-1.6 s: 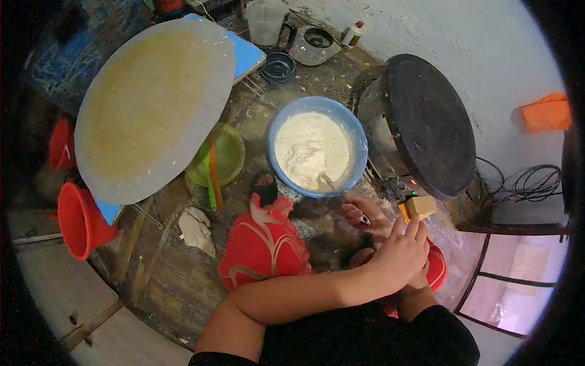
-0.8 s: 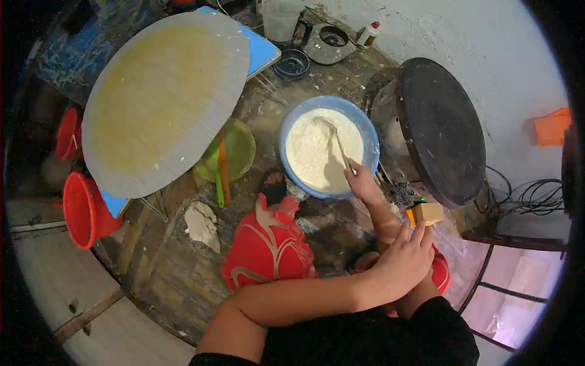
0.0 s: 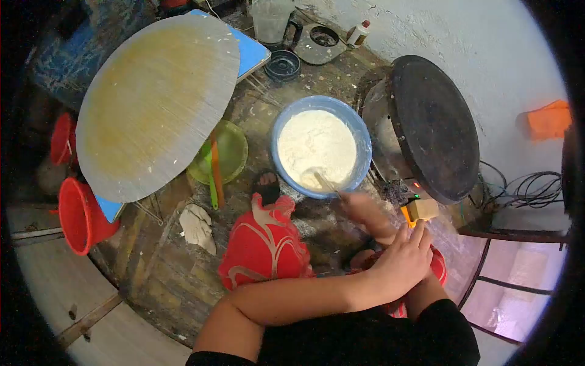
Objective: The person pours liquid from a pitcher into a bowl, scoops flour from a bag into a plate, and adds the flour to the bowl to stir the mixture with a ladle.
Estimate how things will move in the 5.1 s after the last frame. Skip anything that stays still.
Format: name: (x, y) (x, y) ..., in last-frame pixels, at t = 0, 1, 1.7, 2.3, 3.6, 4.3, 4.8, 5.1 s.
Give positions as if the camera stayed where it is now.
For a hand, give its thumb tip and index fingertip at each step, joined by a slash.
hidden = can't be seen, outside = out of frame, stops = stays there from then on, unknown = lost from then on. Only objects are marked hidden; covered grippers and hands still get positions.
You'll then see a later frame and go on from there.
metal ladle: (330, 186) (346, 182) (328, 176) (330, 162) (332, 145) (330, 178) (328, 177) (343, 153)
right hand: (344, 202)/(343, 193) (370, 205)/(364, 194) (341, 199)/(341, 189) (344, 190)/(344, 175) (337, 166)/(340, 155) (345, 197)/(344, 188) (342, 202)/(342, 190) (351, 180)/(353, 165)

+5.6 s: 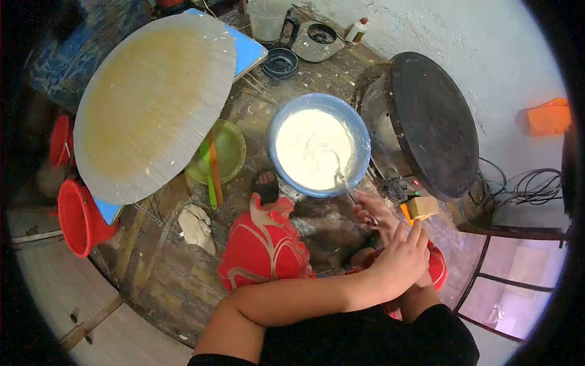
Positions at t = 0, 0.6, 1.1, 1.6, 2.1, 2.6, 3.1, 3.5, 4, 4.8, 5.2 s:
metal ladle: (344, 182) (321, 162) (334, 168) (321, 181) (331, 140) (330, 178) (341, 173) (336, 171) (326, 157) (334, 178) (333, 148)
left hand: (419, 262)/(421, 241) (418, 259)/(419, 242) (418, 257)/(418, 238) (418, 258)/(419, 241) (419, 254)/(418, 238) (416, 258)/(418, 236) (417, 256)/(417, 239) (416, 259)/(418, 241) (415, 255)/(415, 239) (420, 255)/(423, 232) (420, 250)/(420, 232)
right hand: (358, 194)/(352, 192) (334, 186)/(335, 174) (343, 182)/(345, 178) (340, 205)/(337, 191) (339, 164)/(340, 152) (350, 201)/(348, 188) (348, 193)/(348, 188) (355, 200)/(351, 195) (334, 178)/(337, 167) (356, 200)/(353, 188) (338, 169)/(342, 161)

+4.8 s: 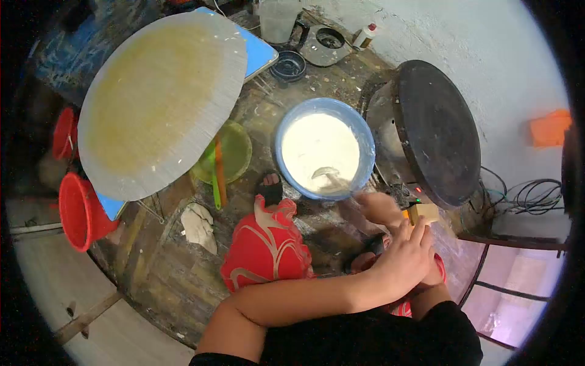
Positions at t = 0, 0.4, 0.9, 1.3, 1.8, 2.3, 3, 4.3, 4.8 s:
metal ladle: (339, 182) (339, 153) (336, 176) (331, 170) (334, 170) (343, 168) (345, 179) (329, 173) (329, 156)
left hand: (422, 260)/(426, 239) (422, 255)/(422, 238) (420, 258)/(423, 238) (421, 262)/(422, 245) (419, 268)/(419, 250) (416, 270)/(419, 249) (415, 272)/(419, 252) (416, 269)/(418, 252) (420, 262)/(421, 244)
right hand: (360, 205)/(357, 193) (343, 174)/(347, 166) (361, 201)/(355, 185) (343, 195)/(342, 183) (345, 196)/(347, 187) (352, 193)/(355, 182) (360, 196)/(360, 201) (343, 200)/(345, 185) (341, 178)/(339, 166)

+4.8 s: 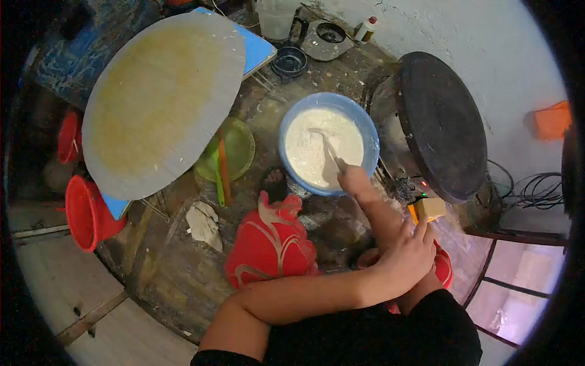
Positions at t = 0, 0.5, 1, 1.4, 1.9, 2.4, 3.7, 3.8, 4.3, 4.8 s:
metal ladle: (332, 151) (336, 169) (322, 152) (343, 177) (334, 180) (353, 147) (354, 159) (358, 154) (345, 179) (348, 154)
right hand: (344, 173)/(343, 161) (353, 193)/(350, 179) (336, 175)/(335, 161) (365, 201)/(360, 188) (354, 202)/(351, 189) (358, 169)/(360, 161) (369, 190)/(367, 181) (368, 187)/(370, 174) (362, 194)/(362, 199) (355, 180)/(358, 167)

